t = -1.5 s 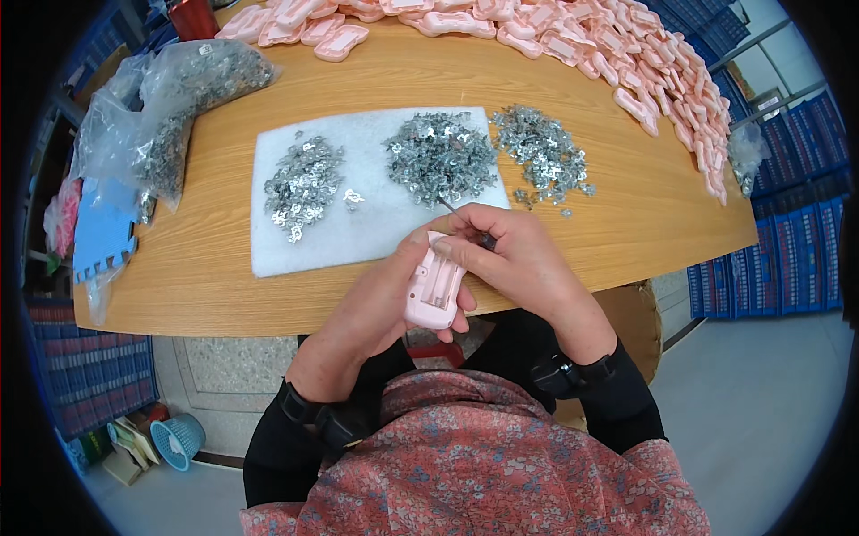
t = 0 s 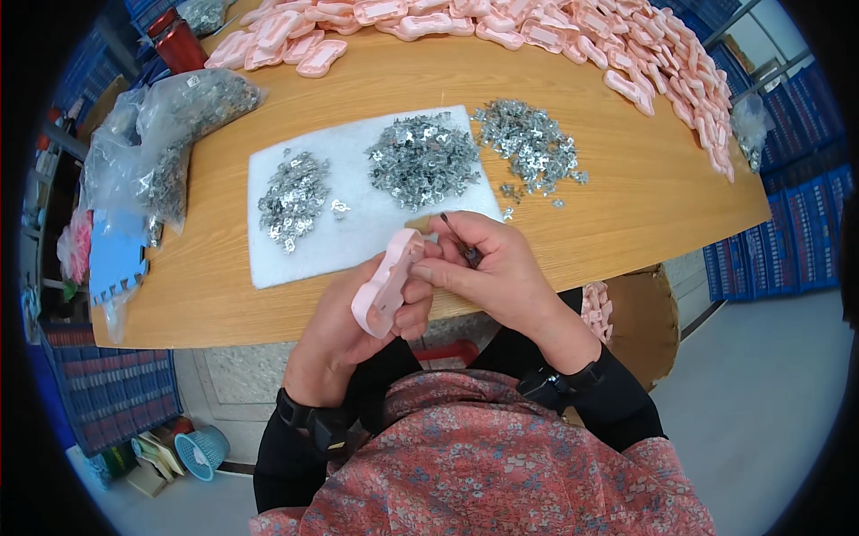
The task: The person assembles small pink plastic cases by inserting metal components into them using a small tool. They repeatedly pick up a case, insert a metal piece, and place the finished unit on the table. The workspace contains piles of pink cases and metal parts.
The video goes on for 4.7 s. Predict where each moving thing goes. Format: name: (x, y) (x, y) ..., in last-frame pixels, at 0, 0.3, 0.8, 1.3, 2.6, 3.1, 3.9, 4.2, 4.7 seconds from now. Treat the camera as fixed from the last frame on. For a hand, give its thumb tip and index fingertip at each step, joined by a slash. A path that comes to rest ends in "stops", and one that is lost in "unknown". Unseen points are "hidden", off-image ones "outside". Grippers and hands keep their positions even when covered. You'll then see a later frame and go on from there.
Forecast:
pink plastic case: (388, 283) (382, 286) (407, 266) (493, 244) hidden hidden hidden hidden hidden
small screwdriver: (460, 241) (469, 236) (512, 242) (556, 254) (631, 180) (628, 187) (624, 194) (635, 210) (629, 197)
left hand: (390, 251)/(431, 254) (377, 254)/(426, 256) (407, 233)/(453, 223) (433, 224)/(435, 196) (412, 235)/(438, 238) (458, 245)/(464, 245) (371, 427)/(375, 435) (369, 431)/(372, 437) (341, 394)/(342, 393)
right hand: (422, 267)/(422, 238) (429, 262)/(430, 248) (481, 253)/(474, 233) (524, 267)/(523, 236) (617, 167)/(590, 174) (602, 166)/(592, 179) (619, 183)/(606, 197) (632, 198)/(620, 216) (610, 191)/(601, 208)

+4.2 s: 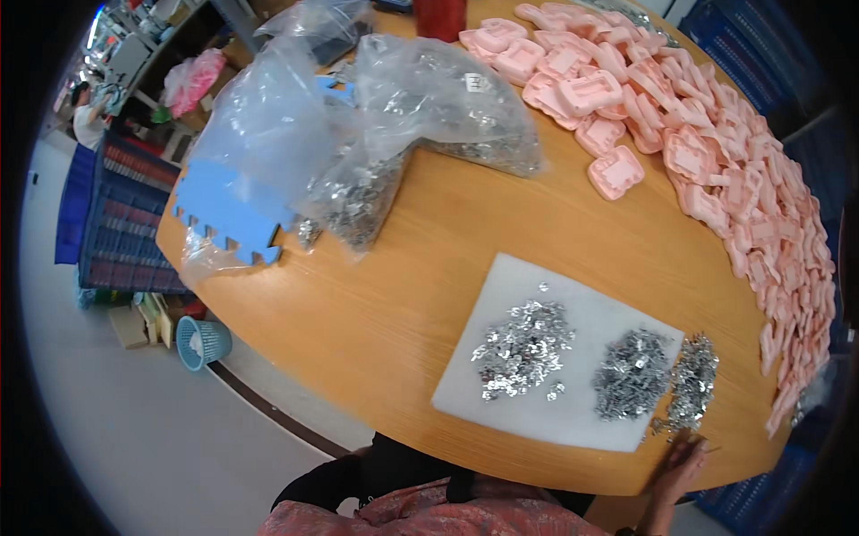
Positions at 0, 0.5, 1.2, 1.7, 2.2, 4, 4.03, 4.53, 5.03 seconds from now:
pink plastic case: (616, 172) (616, 172) (616, 172) (616, 172) (622, 171) (663, 460) (663, 460) (601, 484) (587, 471)
small screwdriver: (701, 453) (705, 448) (712, 439) (703, 435) (695, 439) (701, 455) (702, 455) (683, 460) (658, 445)
left hand: (377, 443)/(374, 446) (376, 401)/(375, 397) (418, 474)/(397, 473) (599, 477)/(568, 459) (615, 200)/(611, 160) (655, 461)/(671, 435) (656, 461)/(671, 434) (624, 464)/(622, 460) (606, 459)/(608, 446)
right hand: (706, 445)/(689, 448) (700, 438)/(686, 443) (710, 432)/(691, 430) (702, 430)/(683, 431) (696, 431)/(676, 435) (682, 457)/(687, 438) (681, 457)/(685, 439) (666, 455)/(672, 444) (649, 437)/(660, 432)

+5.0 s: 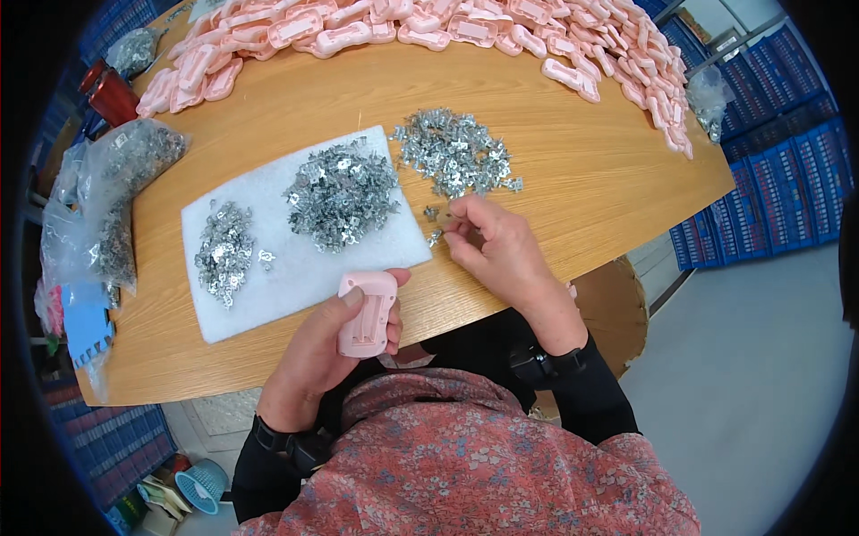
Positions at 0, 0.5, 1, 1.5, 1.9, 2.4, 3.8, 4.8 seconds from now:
pink plastic case: (365, 314) (368, 306) (405, 264) (403, 266) (411, 287) (418, 303) (425, 312) (427, 312)
small screwdriver: (472, 234) (501, 215) (502, 255) (502, 247) (495, 230) (458, 265) (452, 273) (447, 265)
small metal contact plate: (435, 237) (459, 218) (450, 263) (443, 254) (443, 257) hidden hidden hidden
left hand: (354, 285)/(399, 278) (383, 294)/(399, 268) (437, 258)/(434, 226) (436, 261)/(429, 225) (399, 240)/(437, 246) (398, 247)/(447, 279) (412, 259)/(452, 293) (416, 264)/(454, 288)
right hand: (450, 236)/(455, 221) (467, 217)/(470, 205) (465, 267)/(462, 251) (456, 257)/(458, 235) (450, 251)/(451, 231) (434, 269)/(441, 254) (443, 286)/(442, 265) (442, 289)/(446, 269)

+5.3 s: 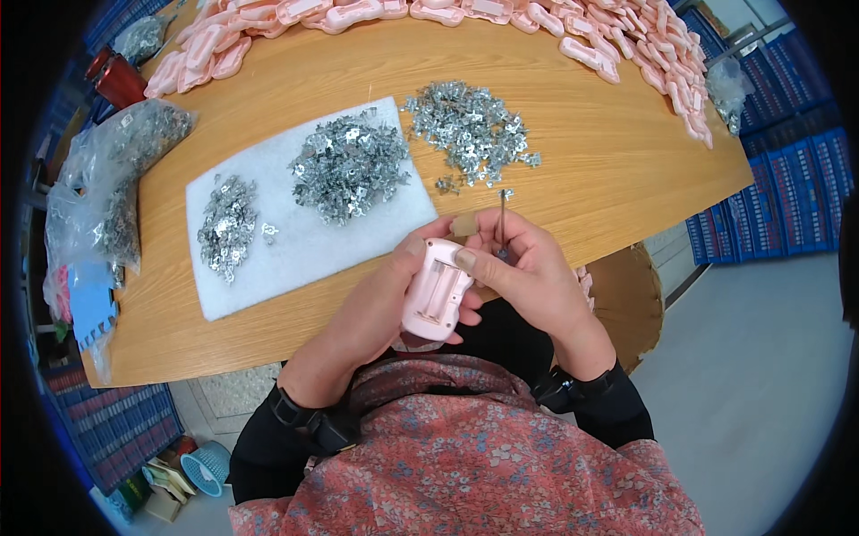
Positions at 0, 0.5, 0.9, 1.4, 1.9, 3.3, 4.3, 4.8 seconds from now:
pink plastic case: (438, 289) (439, 279) (388, 260) (389, 259) (472, 227) (296, 289) (327, 244) (349, 252)
small screwdriver: (502, 232) (499, 229) (508, 238) (461, 293) (564, 241) (396, 238) (393, 305) (440, 234)
small metal contact plate: hidden hidden hidden hidden hidden (366, 236) (361, 231) (393, 237)
left hand: (423, 237)/(451, 229) (433, 254)/(444, 223) (396, 228)/(436, 230) (399, 220)/(427, 225) (428, 229)/(436, 202) (292, 270)/(314, 237) (350, 237)/(338, 193) (380, 257)/(376, 201)
right hand: (461, 256)/(463, 238) (461, 250)/(462, 227) (464, 244)/(465, 224) (438, 282)/(434, 255) (506, 250)/(524, 202) (379, 247)/(374, 225) (382, 267)/(367, 246) (403, 248)/(416, 233)

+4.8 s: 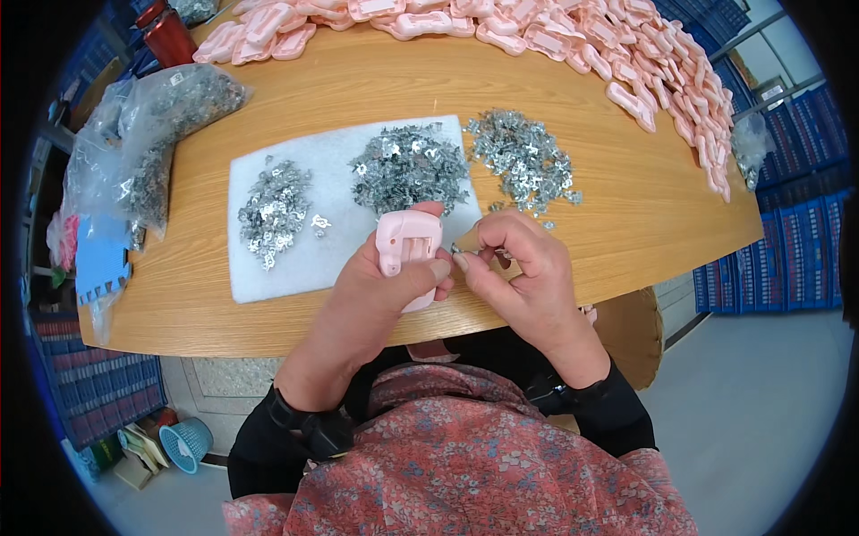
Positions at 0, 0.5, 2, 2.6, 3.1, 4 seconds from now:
pink plastic case: (409, 257) (411, 242) (440, 295) (448, 299) (451, 300) (416, 290)
small screwdriver: (501, 255) (515, 255) (459, 267) (509, 262) (512, 251) (513, 266)
left hand: (443, 267)/(439, 214) (445, 260)/(438, 208) (430, 242)/(468, 247) (434, 248)/(460, 234) (441, 250)/(467, 242) (431, 260)/(464, 260)

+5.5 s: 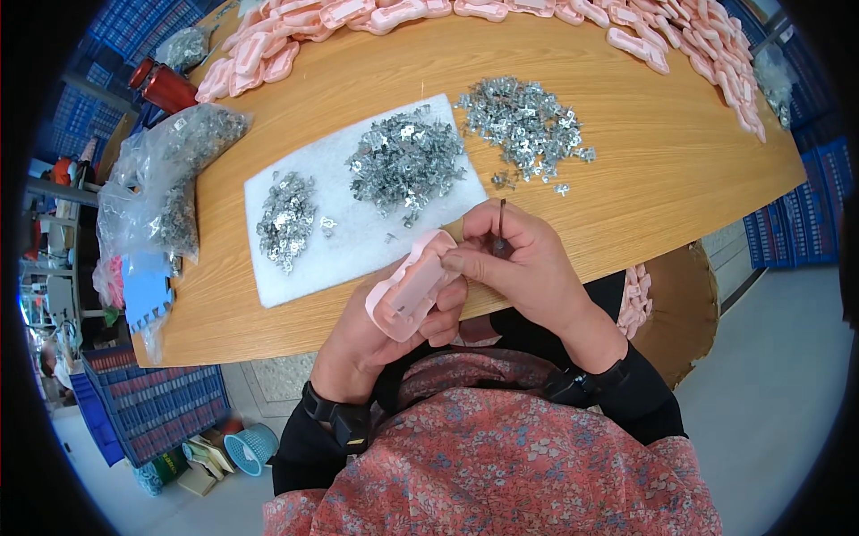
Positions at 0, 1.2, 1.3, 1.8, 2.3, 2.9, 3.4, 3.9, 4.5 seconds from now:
pink plastic case: (412, 284) (328, 331) (316, 333) (301, 300) (317, 261) (378, 278) (391, 280) (402, 284) (410, 289)
small screwdriver: (501, 233) (329, 217) (330, 219) (331, 218) (377, 198) (423, 215) (443, 235) (446, 234) (431, 278)
small metal contact plate: hidden (334, 229) (334, 229) (335, 230) (347, 243) (383, 244) hidden hidden hidden
left hand: (410, 249)/(456, 256) (299, 303)/(337, 276) (287, 316)/(325, 282) (300, 292)/(313, 249) (337, 255)/(331, 211) (336, 240)/(399, 238) (354, 242)/(410, 229) (369, 243)/(418, 229) (384, 246)/(425, 230)
right hand: (451, 260)/(459, 243) (344, 216)/(331, 206) (344, 218)/(332, 208) (338, 222)/(331, 209) (347, 238)/(348, 221) (390, 246)/(393, 228) (411, 249)/(412, 231) (416, 254)/(417, 233) (422, 273)/(431, 258)

